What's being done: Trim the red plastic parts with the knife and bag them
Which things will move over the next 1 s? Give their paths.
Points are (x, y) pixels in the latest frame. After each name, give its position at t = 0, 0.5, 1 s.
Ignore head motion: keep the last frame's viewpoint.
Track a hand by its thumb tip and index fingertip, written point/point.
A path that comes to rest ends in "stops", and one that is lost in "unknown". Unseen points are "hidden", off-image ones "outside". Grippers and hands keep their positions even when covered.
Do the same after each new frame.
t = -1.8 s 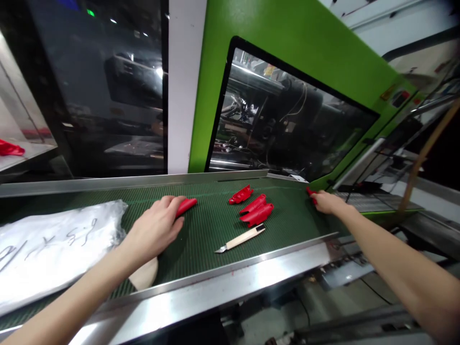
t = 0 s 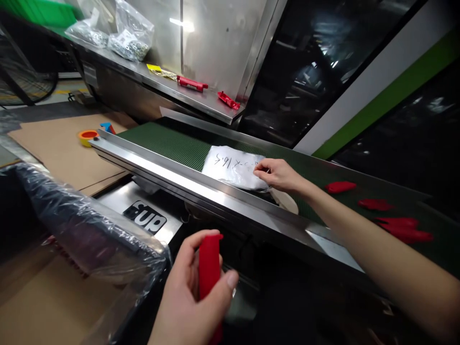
red plastic part: (209, 273) (222, 263) (234, 284)
small clear plastic bag: (252, 172) (242, 250) (250, 295)
left hand: (239, 266)/(214, 238) (246, 251)/(227, 240) (241, 292)/(238, 253)
right hand: (255, 173)/(255, 176) (249, 253)/(243, 254) (255, 298)/(246, 293)

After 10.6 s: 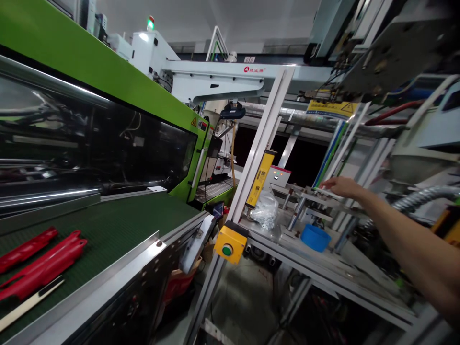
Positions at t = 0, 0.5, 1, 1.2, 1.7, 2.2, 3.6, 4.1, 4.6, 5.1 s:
red plastic housing shell: (43, 275) (43, 275) (43, 275) (32, 284) hidden hidden hidden hidden hidden hidden
craft knife with cream handle: (29, 303) (29, 303) (29, 303) (29, 303) outside hidden hidden hidden hidden hidden
right hand: (322, 176)/(323, 183) (231, 261)/(229, 262) (170, 281)/(169, 283) (86, 308)/(78, 313) outside unknown

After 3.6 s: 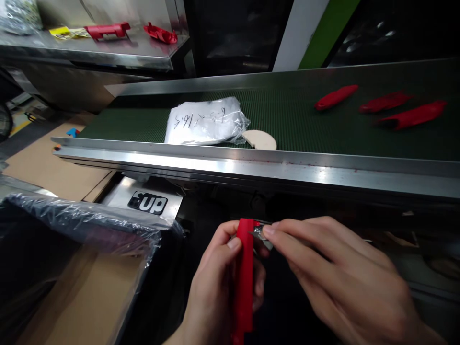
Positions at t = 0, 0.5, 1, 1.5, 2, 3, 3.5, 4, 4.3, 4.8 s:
red plastic housing shell: (244, 278) (236, 257) (230, 241) (248, 279) (242, 274) (244, 275) (242, 286) (234, 252) (245, 287) (250, 289)
craft knife with cream handle: (267, 235) (280, 273) (273, 286) (302, 203) (298, 232) (275, 232) (277, 239) (292, 265) (299, 224) (298, 226)
left hand: (238, 236)/(254, 236) (233, 218)/(245, 217) (226, 203)/(235, 201) (267, 252)/(258, 240) (270, 253)/(252, 239) (263, 257)/(269, 250) (247, 241)/(268, 242) (230, 211)/(249, 209) (247, 231)/(279, 261) (250, 236)/(291, 294)
right hand: (298, 253)/(269, 236) (296, 285)/(257, 271) (297, 289)/(276, 272) (281, 205)/(279, 182) (299, 247)/(273, 225) (299, 252)/(277, 231) (306, 259)/(284, 240) (293, 278)/(266, 265) (303, 244)/(275, 228) (303, 246)/(275, 228)

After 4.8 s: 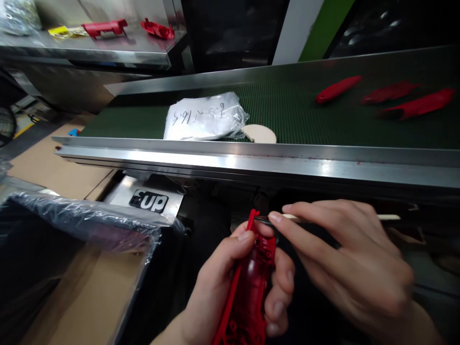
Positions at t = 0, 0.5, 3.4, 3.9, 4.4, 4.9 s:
red plastic housing shell: (249, 283) (250, 285) (310, 116) stops
red plastic housing shell: (420, 105) (420, 105) (332, 207) (260, 255) (259, 262) (258, 258)
craft knife with cream handle: (298, 218) (313, 199) (429, 201) (309, 211) (296, 213) (308, 231)
left hand: (249, 229)/(290, 285) (252, 235)/(274, 245) (326, 211)/(309, 180) (257, 226)/(273, 221) (260, 231)/(273, 221) (260, 221)/(270, 215)
right hand: (303, 239)/(274, 220) (323, 225)/(312, 202) (351, 194)/(336, 185) (307, 229)/(282, 205) (312, 235)/(283, 210) (313, 248)/(280, 225)

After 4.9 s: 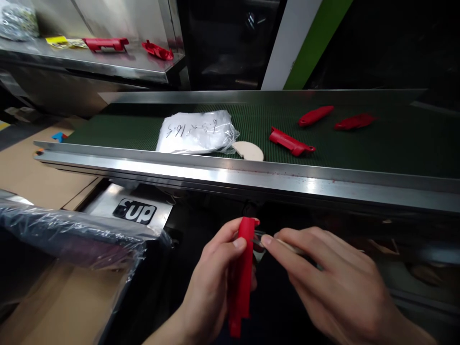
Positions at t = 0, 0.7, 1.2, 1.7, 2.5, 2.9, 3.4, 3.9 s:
red plastic housing shell: (242, 275) (239, 232) (246, 238) (255, 245) (262, 255) (261, 262) (258, 271) (275, 278)
craft knife with cream handle: (289, 247) (284, 286) (295, 257) (306, 224) (320, 231) (321, 230) (290, 236) (303, 220)
left hand: (246, 237)/(256, 231) (232, 205)/(239, 195) unknown
right hand: (295, 264)/(265, 241) (282, 298)/(257, 293) unknown

